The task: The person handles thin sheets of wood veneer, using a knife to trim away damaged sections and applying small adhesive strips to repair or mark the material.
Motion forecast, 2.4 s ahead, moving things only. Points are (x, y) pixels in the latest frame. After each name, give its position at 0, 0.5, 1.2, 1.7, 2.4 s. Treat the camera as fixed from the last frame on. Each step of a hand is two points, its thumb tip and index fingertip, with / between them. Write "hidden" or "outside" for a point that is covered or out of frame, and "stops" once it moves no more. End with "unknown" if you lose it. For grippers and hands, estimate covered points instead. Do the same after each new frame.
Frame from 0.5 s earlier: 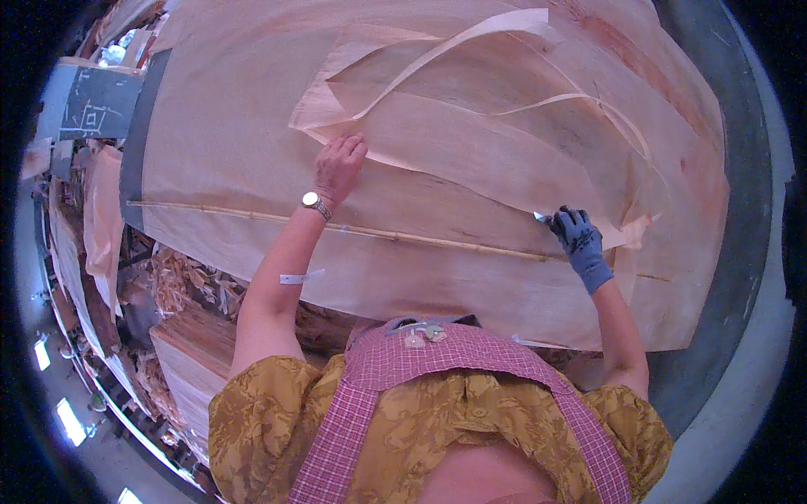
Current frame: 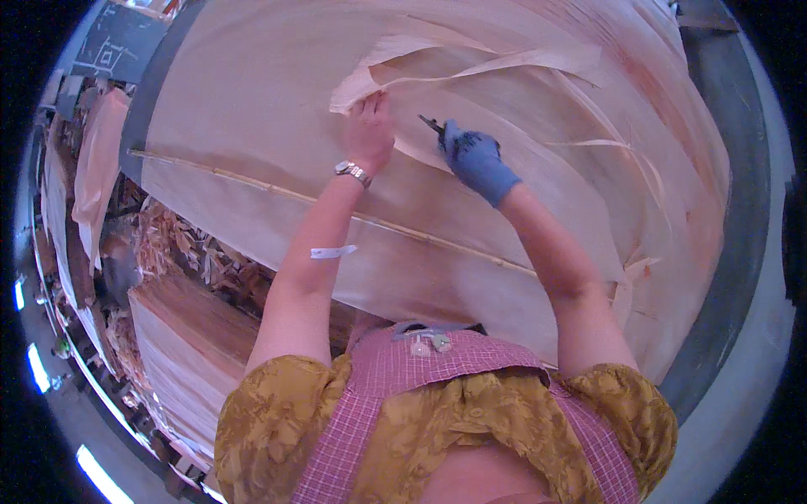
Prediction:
small utility knife: (435, 127) (389, 115) (516, 223) (546, 195) (503, 161)
curled veneer offcut strips: (441, 78) (408, 83) (418, 84) (416, 87) (420, 82)
left hand: (386, 118)/(384, 92) (379, 117)/(371, 93) (389, 125)/(364, 99) (394, 128)/(361, 88) (394, 130)/(362, 84)
right hand: (448, 141)/(455, 136) (401, 132)/(402, 119) (527, 232)/(524, 224) (553, 205)/(547, 196) (511, 170)/(512, 165)

